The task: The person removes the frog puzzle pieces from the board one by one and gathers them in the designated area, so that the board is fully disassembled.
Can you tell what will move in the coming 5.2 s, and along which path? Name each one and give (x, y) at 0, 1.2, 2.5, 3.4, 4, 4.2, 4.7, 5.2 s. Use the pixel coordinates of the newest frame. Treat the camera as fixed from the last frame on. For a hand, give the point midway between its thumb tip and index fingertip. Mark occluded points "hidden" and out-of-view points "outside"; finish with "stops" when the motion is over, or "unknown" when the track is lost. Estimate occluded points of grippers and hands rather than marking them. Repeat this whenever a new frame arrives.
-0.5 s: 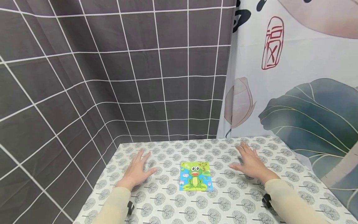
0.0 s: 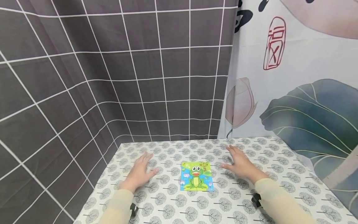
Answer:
left hand: (157, 162) (171, 171) (187, 181) (190, 185) stops
right hand: (227, 156) (209, 159) (194, 169) (192, 170) (192, 170) (192, 170) (193, 169) (192, 167)

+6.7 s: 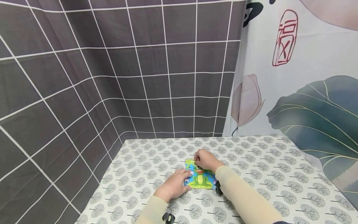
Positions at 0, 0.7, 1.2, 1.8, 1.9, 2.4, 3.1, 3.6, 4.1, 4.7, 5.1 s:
green and blue puzzle piece: (192, 165) (201, 162) (210, 162) (220, 164) (221, 164) (224, 166) (223, 166) (223, 167) hidden hidden hidden
right hand: (197, 164) (207, 160) (216, 161) (226, 163) (227, 163) (229, 165) (229, 165) (224, 164) (217, 164) (208, 165) (206, 165)

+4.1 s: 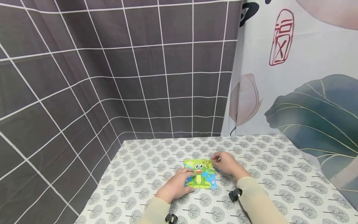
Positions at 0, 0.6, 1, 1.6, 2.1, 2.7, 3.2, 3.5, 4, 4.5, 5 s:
right hand: (215, 164) (206, 165) (204, 165) (204, 167) (204, 167) (204, 167) (204, 166) (205, 165) (205, 164) (206, 164) (210, 164)

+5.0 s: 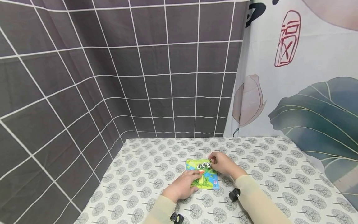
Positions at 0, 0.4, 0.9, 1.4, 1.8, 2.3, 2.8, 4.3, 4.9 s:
frog eyes puzzle piece: (206, 164) (211, 163) (218, 162) (224, 161) (230, 162) (236, 165) (238, 167) (239, 167) hidden
right hand: (213, 164) (217, 163) (224, 162) (231, 160) (236, 162) (243, 166) (246, 168) (242, 163) (225, 163)

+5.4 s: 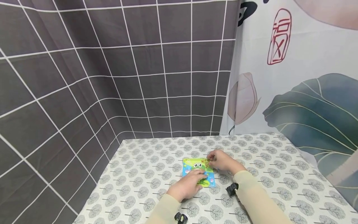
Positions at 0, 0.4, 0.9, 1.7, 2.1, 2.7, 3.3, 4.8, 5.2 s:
green puzzle piece with flowers: (206, 164) (207, 163) (207, 163) (207, 163) (207, 162) (207, 162) (206, 162) (216, 162) (225, 160)
right hand: (210, 163) (210, 165) (210, 167) (210, 166) (210, 166) (210, 165) (210, 164) (220, 163) (229, 162)

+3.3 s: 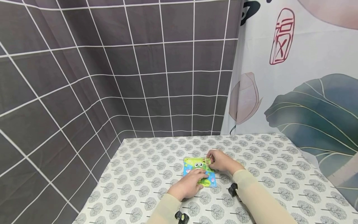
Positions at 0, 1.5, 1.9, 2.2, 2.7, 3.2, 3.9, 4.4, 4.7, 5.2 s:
green puzzle piece with flowers: (208, 162) (217, 162) (226, 160) (233, 160) (242, 162) (248, 164) (250, 165) stops
right hand: (211, 164) (221, 163) (231, 162) (237, 162) (246, 164) (253, 166) (255, 167) (256, 167) (254, 164) (247, 161)

